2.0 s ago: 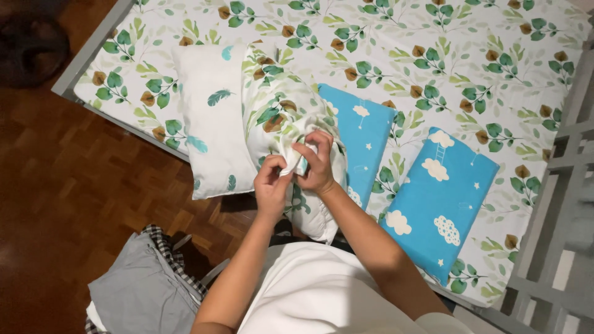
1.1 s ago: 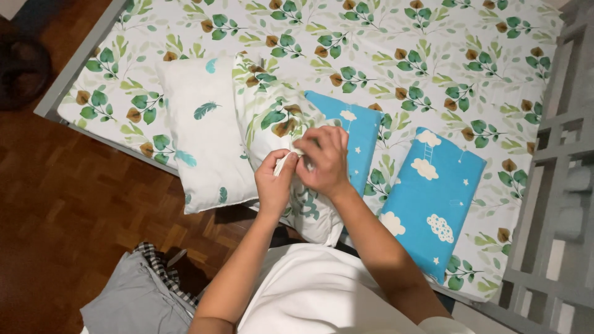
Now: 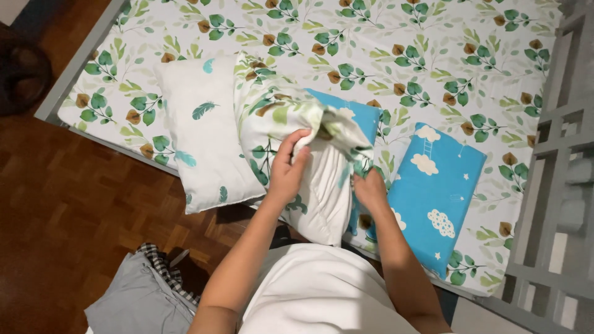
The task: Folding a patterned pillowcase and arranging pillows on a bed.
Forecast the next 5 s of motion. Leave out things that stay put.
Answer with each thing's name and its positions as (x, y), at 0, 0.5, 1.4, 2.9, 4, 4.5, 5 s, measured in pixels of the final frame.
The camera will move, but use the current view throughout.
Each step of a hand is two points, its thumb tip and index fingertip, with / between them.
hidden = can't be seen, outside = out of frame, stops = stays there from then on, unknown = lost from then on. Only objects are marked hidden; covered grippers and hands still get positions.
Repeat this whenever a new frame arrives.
pillow in leaf-print pillowcase: (297, 147) (262, 157) (271, 154) (294, 160) (305, 177) (297, 176) (325, 151)
left hand: (309, 149)/(310, 131) (314, 186)/(299, 157) (292, 156)/(279, 143) (322, 148)/(313, 124) (292, 203)/(275, 188) (291, 200)/(280, 201) (343, 179)/(338, 152)
right hand: (358, 177)/(359, 176) (304, 147)/(295, 133) (340, 179)/(337, 169) (387, 164)/(388, 158) (393, 179)/(408, 165) (291, 212)/(307, 188) (359, 201)/(372, 155)

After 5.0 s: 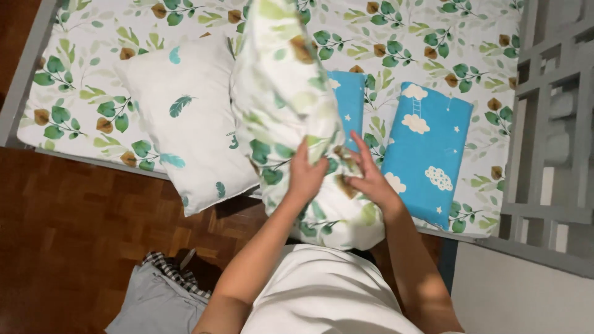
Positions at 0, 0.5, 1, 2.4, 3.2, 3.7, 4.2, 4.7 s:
pillow in leaf-print pillowcase: (302, 135) (332, 133) (320, 125) (330, 139) (489, 183) (518, 179) (541, 178) (521, 165)
left hand: (326, 161)/(316, 133) (339, 183)/(338, 170) (331, 167)/(328, 150) (295, 203)/(282, 201) (413, 217)/(392, 209) (448, 236)/(437, 218) (430, 226)/(418, 218) (344, 203)/(335, 199)
right hand: (345, 182)/(352, 132) (377, 180)/(384, 167) (327, 135)/(337, 114) (385, 200)/(383, 195) (520, 238)/(541, 238) (526, 231)/(545, 235) (473, 225)/(491, 219) (375, 190)/(379, 178)

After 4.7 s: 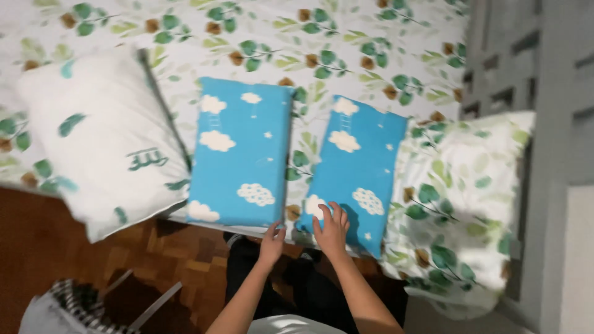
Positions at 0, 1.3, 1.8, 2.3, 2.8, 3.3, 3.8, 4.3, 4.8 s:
leaf-print pillowcase: hidden outside outside outside outside (13, 248) outside outside outside
grey cloth: (48, 318) (48, 318) (48, 318) (48, 318) (111, 218) (157, 238) (109, 253) (111, 248) (87, 220)
left hand: (285, 228)/(279, 222) (181, 264)/(183, 262) (146, 280)/(148, 277) (84, 294)/(68, 301) (96, 263)/(94, 263) (74, 287)/(65, 298) (24, 287)/(39, 284) outside outside
right hand: (314, 218)/(319, 206) (185, 232)/(185, 226) (158, 247)/(156, 242) (114, 261)/(98, 250) (57, 261)/(64, 243) (111, 211)/(113, 204) (40, 223)/(66, 218) (53, 214)/(63, 211) (70, 241)/(72, 232)

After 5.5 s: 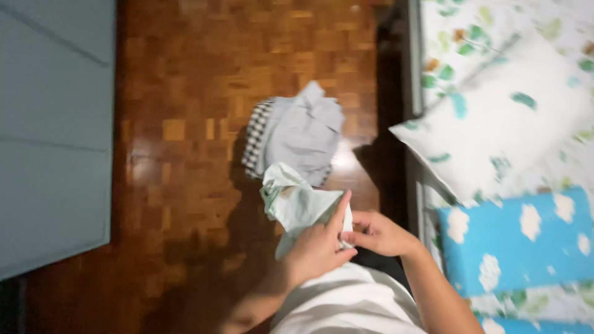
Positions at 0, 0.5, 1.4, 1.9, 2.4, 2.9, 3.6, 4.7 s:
leaf-print pillowcase: (302, 206) (522, 273) outside outside outside outside outside outside
left hand: (350, 252)/(343, 192) (434, 235)/(463, 190) (547, 162)/(545, 171) (549, 186)/(560, 172) (543, 178)/(544, 178) (547, 182)/(547, 167) (530, 100)/(541, 100) (529, 181)/(510, 184)
right hand: (346, 239)/(339, 237) (480, 254)/(466, 245) (543, 203)/(535, 199) (552, 193)/(555, 198) (581, 211)/(579, 207) (560, 216)/(592, 217) outside (590, 245)/outside

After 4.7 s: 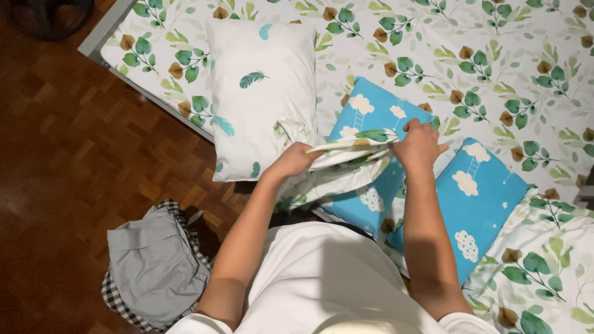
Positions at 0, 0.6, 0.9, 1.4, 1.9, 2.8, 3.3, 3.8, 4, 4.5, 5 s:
leaf-print pillowcase: (332, 167) (315, 170) (324, 161) (328, 166) (310, 163) (328, 149) (332, 146) (338, 144) (338, 147) (330, 155) (333, 156)
left hand: (319, 155)/(316, 166) (306, 138)/(304, 138) (320, 157)/(318, 124) (305, 147)/(314, 140) (283, 138)/(289, 132) (272, 131)/(278, 144) (288, 164)/(281, 134) (316, 151)/(322, 153) (286, 149)/(297, 153) (306, 178)/(302, 137) (315, 180)/(323, 183)
right hand: (397, 144)/(406, 133) (357, 149)/(349, 143) (356, 136)/(355, 131) (360, 133)/(388, 100) (354, 147)/(352, 141) (396, 118)/(393, 113) (387, 131)/(381, 124) (369, 139)/(366, 127) (394, 133)/(399, 121) (349, 169)/(347, 162) (355, 167)/(356, 155)

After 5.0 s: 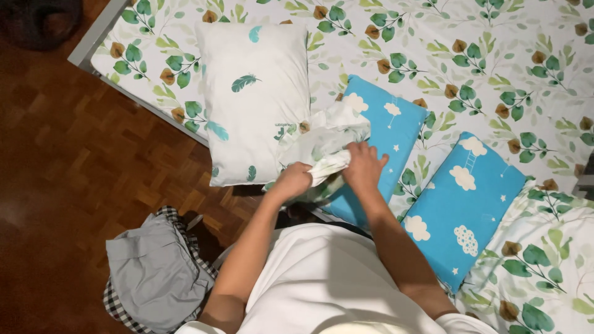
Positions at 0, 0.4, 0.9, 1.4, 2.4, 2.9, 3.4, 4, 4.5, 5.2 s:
leaf-print pillowcase: (325, 153) (322, 157) (326, 166) (347, 155) (332, 147) (341, 170) (351, 150) (360, 154) (347, 165) (361, 147)
left hand: (308, 178)/(316, 180) (276, 161)/(279, 140) (314, 171)/(309, 178) (301, 162)/(310, 139) (305, 152)/(315, 123) (327, 184)/(320, 137) (332, 175)/(326, 176) (321, 173)/(316, 137) (327, 168)/(332, 172) (339, 183)/(331, 131)
right hand: (348, 163)/(349, 151) (356, 166)/(349, 156) (343, 171)/(337, 154) (389, 142)/(386, 139) (370, 117)/(374, 116) (365, 159)/(369, 147) (377, 132)/(384, 132) (387, 137)/(393, 146) (376, 157)/(375, 148) (373, 140)/(383, 140)

